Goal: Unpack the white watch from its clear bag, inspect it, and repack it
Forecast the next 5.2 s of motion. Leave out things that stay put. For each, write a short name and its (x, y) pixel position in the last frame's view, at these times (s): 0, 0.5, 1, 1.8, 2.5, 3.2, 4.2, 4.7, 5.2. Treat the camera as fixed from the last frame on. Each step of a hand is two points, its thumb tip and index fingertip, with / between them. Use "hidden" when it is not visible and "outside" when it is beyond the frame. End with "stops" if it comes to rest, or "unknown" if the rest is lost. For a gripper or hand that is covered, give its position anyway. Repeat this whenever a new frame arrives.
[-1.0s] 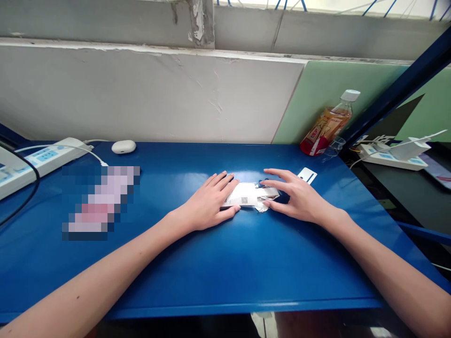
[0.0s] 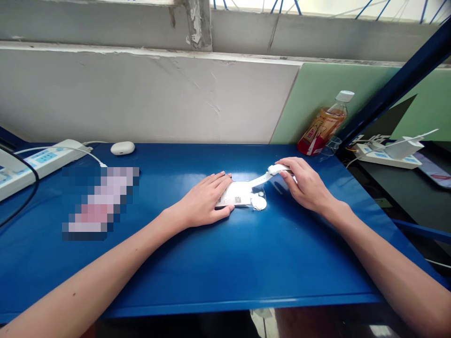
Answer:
white wristwatch: (275, 171) (282, 162) (267, 184) (246, 175) (248, 177) (247, 175) (249, 175) (247, 169) (248, 171)
clear plastic bag with white insert: (241, 196) (241, 199) (226, 190) stops
left hand: (232, 207)/(234, 181) (236, 211)/(237, 182) (255, 195)/(252, 180) (255, 189)/(270, 203) (255, 191)/(272, 203) (251, 189)/(268, 203) (253, 189)/(271, 201) (251, 184)/(267, 195) (252, 186)/(267, 199)
right hand: (281, 173)/(274, 167) (289, 167)/(283, 157) (271, 190)/(264, 181) (244, 150)/(221, 159) (249, 150)/(223, 162) (252, 149)/(225, 164) (252, 149)/(225, 162) (255, 146)/(226, 157) (253, 148)/(226, 157)

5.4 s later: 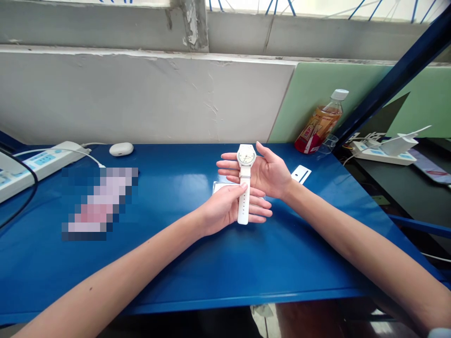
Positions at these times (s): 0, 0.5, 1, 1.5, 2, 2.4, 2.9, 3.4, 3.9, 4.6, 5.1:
left hand: (250, 184)/(265, 197) (250, 183)/(266, 195) (250, 183)/(266, 198) (251, 183)/(269, 197) (249, 182)/(264, 197) (250, 182)/(263, 197) (249, 182)/(262, 195) (258, 186)/(266, 189) (257, 187)/(266, 196) (256, 190)/(268, 197) (258, 190)/(267, 197)
right hand: (254, 144)/(224, 157) (253, 146)/(226, 154) (251, 145)/(223, 156) (253, 145)/(226, 153) (254, 142)/(224, 157) (251, 147)/(223, 159) (251, 148)/(225, 157) (252, 141)/(246, 154) (245, 157)/(228, 150) (255, 142)/(228, 149) (254, 140)/(228, 152)

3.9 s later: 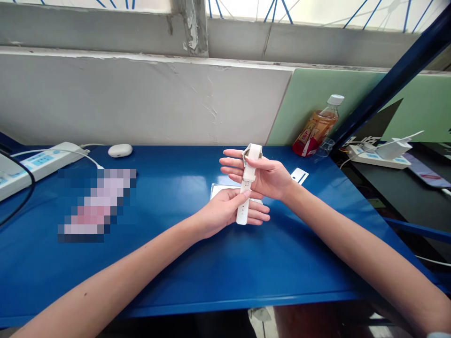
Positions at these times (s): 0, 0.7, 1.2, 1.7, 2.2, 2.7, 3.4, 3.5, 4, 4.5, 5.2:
white wristwatch: (249, 172) (250, 171) (248, 171) (247, 169) (247, 167) (247, 170) (248, 170) (248, 170) (255, 156) (248, 175) (246, 174)
left hand: (254, 189)/(264, 199) (254, 192)/(265, 200) (256, 193)/(264, 200) (253, 190)/(262, 196) (249, 188)/(261, 194) (252, 189)/(263, 196) (255, 192)/(262, 197) (255, 192)/(262, 198) (235, 170)/(249, 171) (258, 189)/(260, 189) (257, 184)/(261, 197)
right hand: (243, 160)/(227, 153) (253, 146)/(226, 152) (252, 143)/(226, 155) (251, 142)/(228, 157) (256, 137)/(230, 155) (254, 140)/(229, 160) (253, 145)/(228, 158) (252, 148)/(228, 158) (264, 131)/(260, 139) (242, 156)/(249, 166) (263, 132)/(227, 153)

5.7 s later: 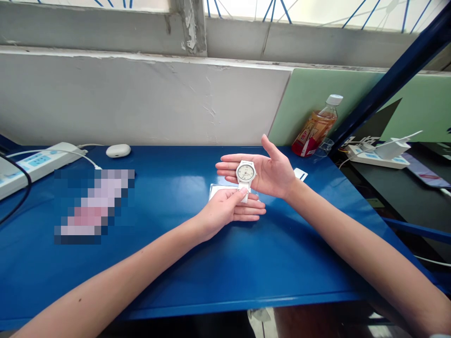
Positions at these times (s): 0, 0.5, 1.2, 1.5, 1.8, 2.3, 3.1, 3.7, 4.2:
white wristwatch: (245, 177) (246, 177) (246, 177) (246, 177) (246, 177) (246, 176) (245, 172) (232, 166) (248, 184)
left hand: (250, 188)/(262, 203) (249, 188)/(261, 200) (251, 189)/(263, 203) (252, 188)/(261, 201) (254, 187)/(261, 201) (254, 187)/(260, 201) (252, 183)/(256, 194) (224, 176)/(228, 174) (234, 190)/(243, 179)
right hand: (260, 137)/(224, 159) (263, 135)/(225, 158) (264, 134)/(224, 158) (264, 133)/(225, 158) (264, 134)/(225, 159) (265, 132)/(226, 158) (269, 128)/(227, 152) (275, 139)/(257, 145) (253, 185)/(251, 180)

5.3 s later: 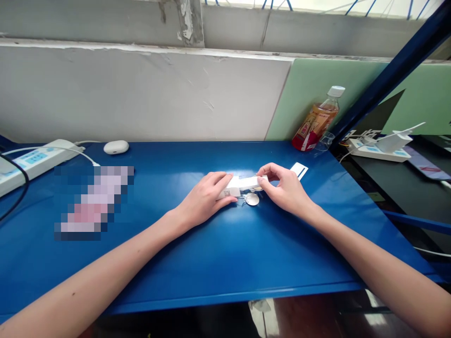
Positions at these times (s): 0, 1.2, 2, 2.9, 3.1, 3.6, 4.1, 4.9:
white wristwatch: (248, 183) (242, 187) (236, 188) stops
right hand: (261, 180)/(258, 180) (257, 186)/(254, 189) (248, 203)/(237, 196) (246, 200)/(236, 186) (243, 206)/(235, 184) (243, 212)/(233, 184) (238, 216)/(234, 187) (240, 207)/(233, 185)

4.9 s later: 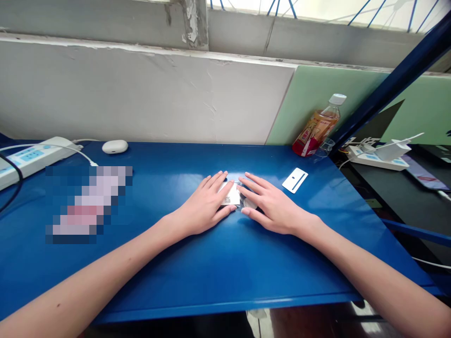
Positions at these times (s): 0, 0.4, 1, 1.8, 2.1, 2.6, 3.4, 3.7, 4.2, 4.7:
white wristwatch: (233, 192) (237, 190) (244, 185) (246, 197) (241, 197) stops
clear plastic bag with white insert: (233, 195) (237, 196) (243, 189) (248, 205) (244, 204) (239, 201) stops
left hand: (235, 207)/(234, 183) (236, 208)/(237, 175) (223, 201)/(230, 167) (245, 234)/(246, 178) (239, 232)/(241, 181) (237, 227)/(237, 180) (234, 205)/(234, 177) (238, 216)/(231, 175) (237, 222)/(233, 179) (237, 223)/(233, 179)
right hand: (241, 212)/(234, 189) (254, 189)/(241, 180) (262, 181)/(258, 180) (254, 179)/(252, 183) (253, 185)/(248, 179) (246, 216)/(240, 180) (249, 217)/(242, 179) (247, 217)/(243, 178) (250, 219)/(246, 178) (250, 219)/(245, 178)

